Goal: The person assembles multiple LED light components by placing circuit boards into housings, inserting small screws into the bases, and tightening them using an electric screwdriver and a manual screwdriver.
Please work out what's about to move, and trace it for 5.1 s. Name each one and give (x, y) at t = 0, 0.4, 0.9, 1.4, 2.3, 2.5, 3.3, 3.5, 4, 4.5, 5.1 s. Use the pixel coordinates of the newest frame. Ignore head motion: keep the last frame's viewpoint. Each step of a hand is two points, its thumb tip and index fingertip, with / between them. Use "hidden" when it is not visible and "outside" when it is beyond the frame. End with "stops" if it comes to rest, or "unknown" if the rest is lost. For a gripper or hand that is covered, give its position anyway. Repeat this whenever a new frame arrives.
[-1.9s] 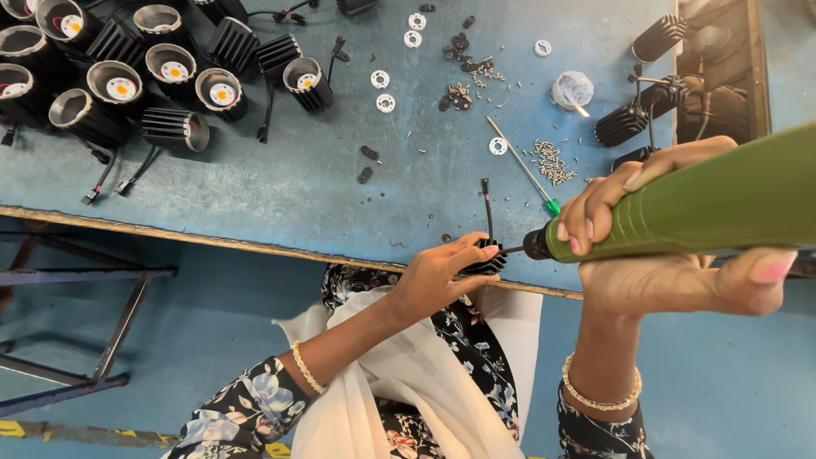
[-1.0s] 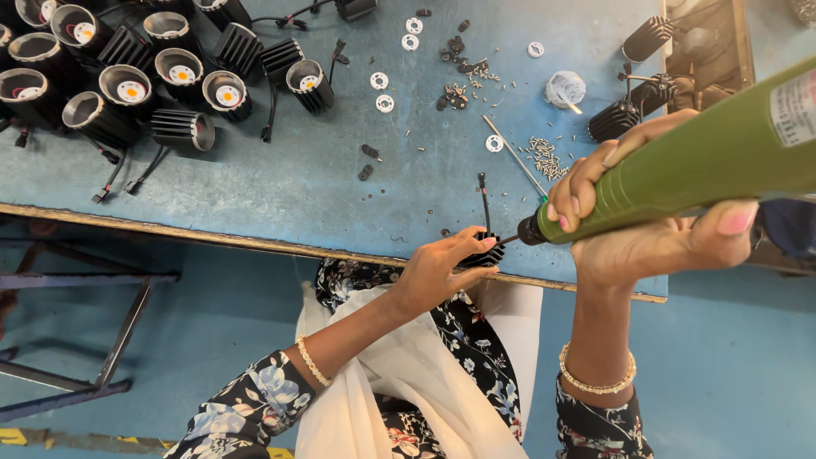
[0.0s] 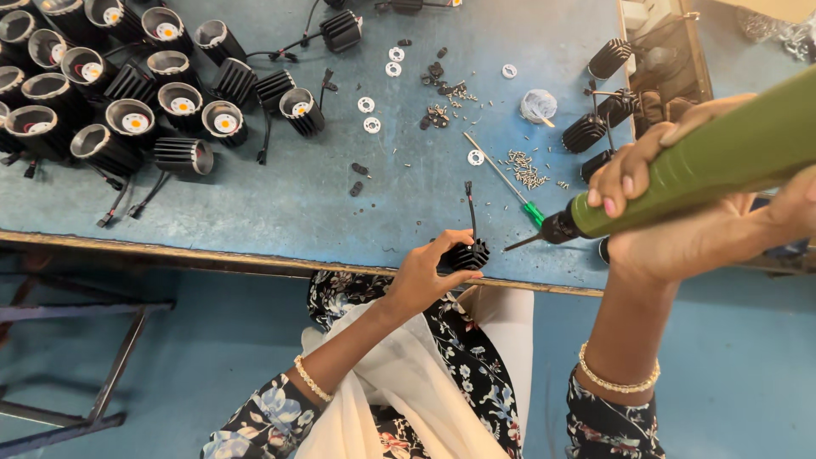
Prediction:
green electric screwdriver: (695, 166) (675, 163) (711, 56) stops
green-handled manual screwdriver: (509, 185) (509, 185) (509, 185) (520, 180) (575, 240) (565, 238) (531, 222) (545, 212) (540, 211) (560, 214) (569, 255)
right hand: outside/(668, 174) (789, 212)/(648, 177) (636, 201)/(633, 168) (549, 222)/(557, 207) (662, 269)/(673, 251) (653, 263)/(667, 244) (592, 214)/(589, 200) (579, 216)/(586, 188) (570, 214)/(565, 191) (599, 206)/(578, 183) (606, 288)/(605, 279)

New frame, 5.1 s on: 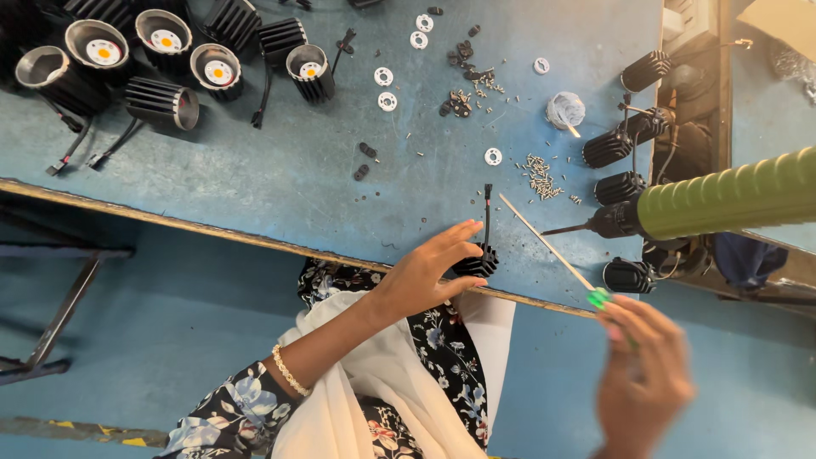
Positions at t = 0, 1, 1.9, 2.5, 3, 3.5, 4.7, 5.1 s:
green electric screwdriver: (727, 198) (727, 198) (727, 198) (727, 198) (727, 198) (727, 198) (669, 269) (651, 266)
green-handled manual screwdriver: (580, 278) (509, 224) stops
right hand: (615, 321)/(613, 311) (495, 269)/(490, 251) (496, 278)/(499, 259) (495, 273)/(503, 255) (492, 270)/(503, 251) (544, 248)/(557, 237) (678, 258)/(678, 242) (671, 260)/(660, 235)

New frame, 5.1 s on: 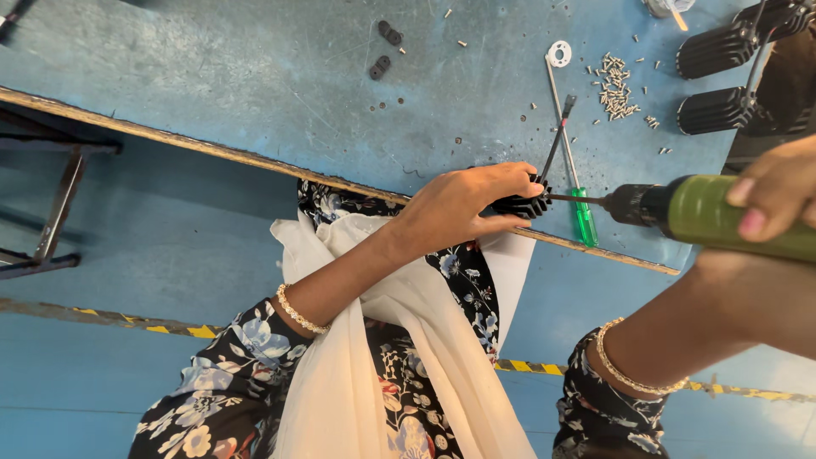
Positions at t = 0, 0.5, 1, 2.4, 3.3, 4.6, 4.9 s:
green electric screwdriver: (727, 214) (726, 187) outside outside outside outside outside
black finned LED housing with cable: (524, 198) (526, 200) (521, 192) (522, 176) (522, 177) (523, 177) (532, 181)
left hand: (522, 228)/(533, 189) (525, 229)/(535, 190) (530, 219)/(534, 171) (527, 206)/(527, 163) (528, 206)/(529, 163) (528, 205)/(528, 158) (538, 212)/(541, 142)
right hand: (808, 224)/(790, 185) outside/(771, 130) outside outside outside outside outside

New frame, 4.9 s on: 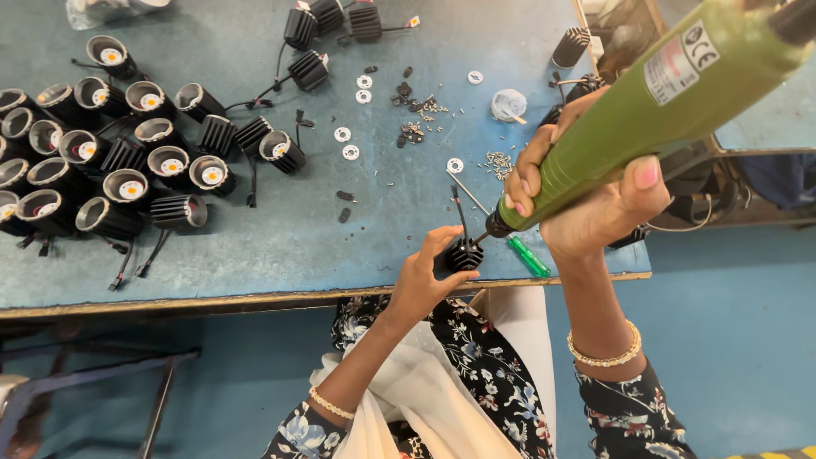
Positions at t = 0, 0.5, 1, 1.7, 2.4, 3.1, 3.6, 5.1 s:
green electric screwdriver: (631, 117) (617, 127) (597, 131) (601, 130) (634, 135) (644, 138) (635, 130) (620, 109)
right hand: (654, 158)/(572, 136) (640, 166)/(562, 148) (503, 160)/(541, 149) (503, 156)/(532, 155) (548, 149)/(585, 144) (546, 142)/(585, 140) (532, 160)/(588, 134) (522, 141)/(554, 140)

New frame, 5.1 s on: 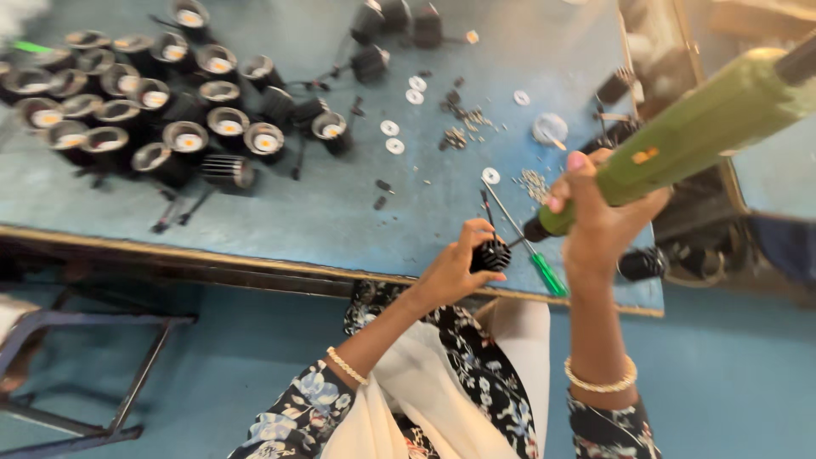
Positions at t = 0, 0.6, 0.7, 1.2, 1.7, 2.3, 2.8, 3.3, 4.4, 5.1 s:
green electric screwdriver: (669, 143) (711, 118) stops
black finned LED housing with cable: (490, 256) (286, 74) (278, 39) (239, 19) (250, 23) stops
black finned housing with wired LED chip: (427, 26) (427, 26) (427, 26) (427, 26) (423, 9) outside (478, 217) (478, 241) (466, 254) (474, 258)
left hand: (503, 277)/(483, 228) (334, 86)/(285, 27) (318, 63)/outside (272, 28)/(262, 14) (434, 49)/(431, 9) outside (466, 220)/(476, 203) (479, 245)/(485, 228) (475, 272)/(484, 250) (484, 288)/(493, 253)
right hand: (575, 155)/(605, 160) (638, 215)/(659, 212) (535, 233)/(561, 224) (464, 247)/(472, 235) (467, 245)/(470, 238) (461, 235)/(458, 234) (474, 248)/(454, 248) (485, 279)/(466, 279) (461, 299)/(458, 268) (469, 293)/(463, 284)

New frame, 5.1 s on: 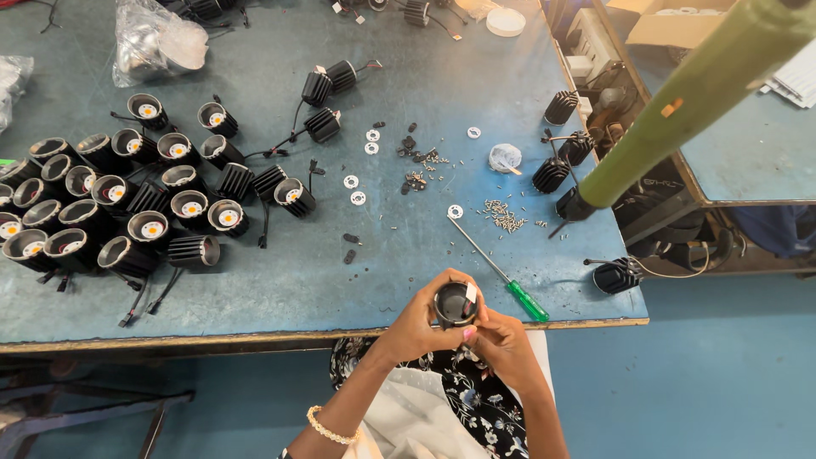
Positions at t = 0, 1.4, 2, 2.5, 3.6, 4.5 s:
black finned housing with wired LED chip: (455, 305) (459, 319) (459, 319) (457, 267) (449, 276) (452, 293)
left hand: (471, 333)/(474, 296) (477, 341)/(470, 296) (473, 348)/(477, 303) (473, 294)/(470, 245) (462, 297)/(449, 240) (471, 318)/(455, 267)
right hand: (465, 334)/(459, 325) (479, 353)/(478, 338) (477, 326)/(476, 302) (471, 276)/(471, 257) (465, 316)/(462, 314) (466, 293)/(473, 273)

